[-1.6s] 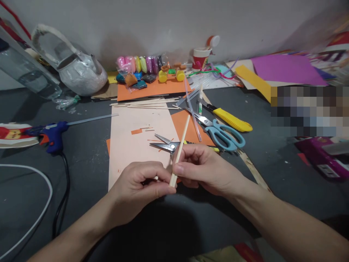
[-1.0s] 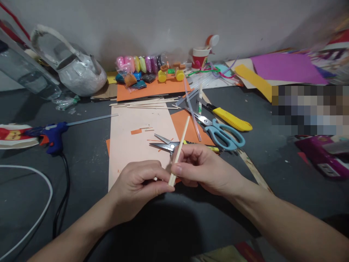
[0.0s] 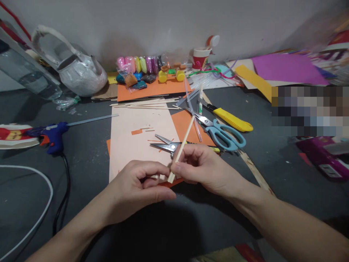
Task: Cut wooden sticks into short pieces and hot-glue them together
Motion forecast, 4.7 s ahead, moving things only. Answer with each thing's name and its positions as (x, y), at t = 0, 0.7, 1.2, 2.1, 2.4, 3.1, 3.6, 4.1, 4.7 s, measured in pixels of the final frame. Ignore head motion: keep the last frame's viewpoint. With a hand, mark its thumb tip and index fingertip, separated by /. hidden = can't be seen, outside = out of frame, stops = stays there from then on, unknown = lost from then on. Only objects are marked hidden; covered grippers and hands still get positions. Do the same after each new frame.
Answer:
long wooden stick: (182, 149) (181, 150) (182, 150) (180, 152) (179, 152) (184, 147) (161, 118) (143, 107) (161, 131)
yellow and black snips: (179, 148) (179, 148) (179, 148) (179, 148) (179, 148) (179, 148) (178, 149) (184, 139) (179, 160)
short wooden stick piece: (172, 177) (173, 178) (173, 178) (171, 180) (172, 181) (159, 162) (150, 148) (135, 141) (146, 159)
short wooden stick piece: (156, 177) (157, 180) (157, 178) (156, 179) (155, 179) (153, 174) (130, 158) (114, 155) (125, 164)
left hand: (176, 193)/(171, 188) (173, 177)/(170, 189) (176, 194)/(170, 192) (174, 186)/(167, 191) (169, 184)/(169, 192) (173, 172)/(176, 183) (150, 154)/(151, 166) (132, 148)/(136, 166) (142, 163)/(139, 185)
right hand: (164, 173)/(178, 171) (165, 173)/(180, 173) (164, 176)/(179, 173) (163, 180)/(176, 174) (165, 180)/(178, 174) (163, 167)/(175, 171) (188, 166)/(186, 153) (193, 160)/(183, 127) (199, 184)/(169, 145)

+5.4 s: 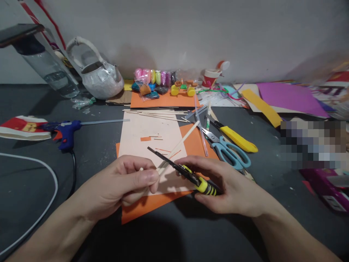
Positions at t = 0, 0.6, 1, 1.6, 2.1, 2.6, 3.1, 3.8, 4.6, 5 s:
long wooden stick: (178, 147) (178, 148) (178, 148) (179, 145) (188, 130) (178, 138) (198, 123) (186, 139) (181, 136) (180, 140)
yellow and black snips: (189, 175) (189, 174) (189, 175) (189, 174) (192, 155) (181, 166) (194, 149) (191, 155) (187, 165) (185, 172)
short wooden stick piece: (141, 170) (141, 170) (142, 169) (141, 171) (145, 185) (150, 199) (150, 199) hidden hidden hidden
left hand: (160, 170)/(152, 194) (162, 171)/(152, 194) (161, 171)/(151, 194) (161, 170)/(150, 188) (151, 173)/(148, 177) (156, 161)/(156, 159) (145, 192)/(139, 205) (148, 182)/(143, 194) (154, 160)/(157, 165) (154, 164)/(157, 173)
right hand: (194, 193)/(175, 165) (193, 196)/(176, 164) (194, 195)/(176, 166) (192, 188)/(176, 164) (191, 174)/(183, 149) (185, 185)/(174, 158) (192, 168)/(190, 145) (190, 171)/(184, 148) (190, 183)/(178, 156) (187, 189)/(175, 162)

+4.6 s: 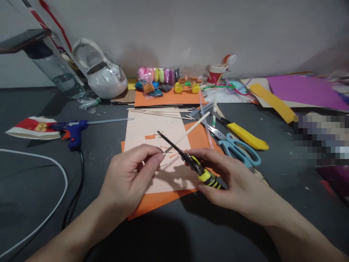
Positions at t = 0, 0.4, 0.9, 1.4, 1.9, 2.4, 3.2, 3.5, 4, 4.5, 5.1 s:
long wooden stick: (186, 133) (185, 137) (180, 137) (181, 137) (182, 137) (183, 137) (182, 138) (180, 140) stops
yellow and black snips: (193, 162) (192, 170) (190, 169) (189, 172) (189, 170) (189, 173) stops
left hand: (159, 157)/(162, 162) (159, 161)/(162, 170) (158, 159)/(160, 174) (161, 160)/(162, 174) (157, 160)/(156, 180) (163, 161)/(164, 166) (163, 160)/(165, 169) (157, 160)/(160, 172) (163, 158)/(167, 167) (158, 160)/(160, 171) (155, 158)/(158, 167)
right hand: (196, 181)/(183, 153) (193, 187)/(181, 160) (191, 192)/(179, 167) (192, 190)/(182, 176) (189, 189)/(179, 174) (190, 192)/(182, 177) (189, 195)/(181, 180) (188, 194)/(179, 178) (188, 194)/(179, 178) (186, 193)/(178, 176) (185, 191)/(179, 178)

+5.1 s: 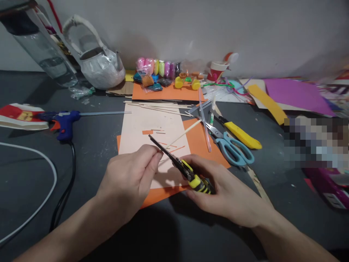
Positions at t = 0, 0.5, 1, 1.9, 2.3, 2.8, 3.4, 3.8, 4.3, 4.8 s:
long wooden stick: (181, 136) (182, 133) (179, 133) (182, 137) (174, 120) (195, 144) (189, 134) (162, 109) (182, 130) (179, 132)
yellow and black snips: (185, 169) (185, 169) (184, 169) (186, 171) (203, 154) (191, 156) (216, 140) (195, 152) (187, 172) (186, 172)
left hand: (155, 154)/(157, 163) (160, 154)/(162, 169) (158, 154)/(162, 176) (161, 156)/(165, 171) (150, 145)/(157, 152) (156, 153)/(167, 151) (169, 150)/(175, 169) (148, 139)/(157, 150) (160, 155)/(173, 163) (162, 155)/(174, 167)
right hand: (183, 187)/(178, 174) (184, 188)/(175, 169) (183, 190)/(176, 171) (185, 191)/(177, 175) (199, 172)/(196, 148) (193, 165)/(202, 162) (202, 161)/(195, 133) (189, 175)/(180, 158) (187, 193)/(180, 181) (185, 195)/(175, 175)

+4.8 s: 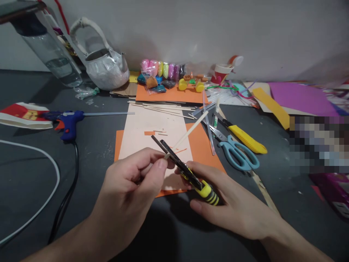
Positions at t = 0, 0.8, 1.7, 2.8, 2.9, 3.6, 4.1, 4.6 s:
long wooden stick: (185, 135) (186, 136) (187, 135) (185, 134) (184, 134) (190, 137) (188, 135) (182, 127)
yellow and black snips: (190, 176) (192, 172) (190, 173) (189, 169) (188, 169) (192, 175) (191, 172) (198, 167)
left hand: (168, 159)/(180, 171) (166, 160)/(166, 169) (166, 155)/(163, 174) (162, 159)/(161, 169) (159, 158)/(160, 172) (164, 161)/(162, 185) (164, 158)/(164, 184) (158, 152)/(164, 164)
right hand: (189, 200)/(178, 179) (193, 195)/(187, 187) (191, 193)/(185, 183) (192, 190)/(188, 182) (188, 190)/(184, 178) (192, 198)/(189, 188) (189, 195)/(183, 181) (197, 189)/(190, 164)

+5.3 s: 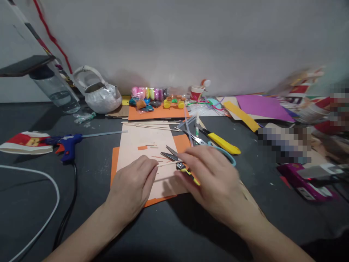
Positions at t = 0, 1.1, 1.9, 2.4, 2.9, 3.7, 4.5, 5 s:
yellow and black snips: (183, 164) (183, 164) (184, 165) (196, 158) (172, 175) (178, 171) (176, 176) (175, 173)
left hand: (155, 168)/(157, 171) (158, 165)/(161, 170) (152, 156)/(151, 156) (148, 156)/(148, 157) (147, 169)/(151, 167) (148, 169)/(153, 166) (146, 169)/(154, 167) (148, 163)/(155, 164)
right hand: (179, 169)/(175, 159) (171, 171)/(171, 168) (187, 180)/(192, 165) (196, 170)/(189, 153) (178, 183)/(169, 167) (180, 184)/(173, 171) (182, 185)/(179, 181) (179, 182)/(175, 174)

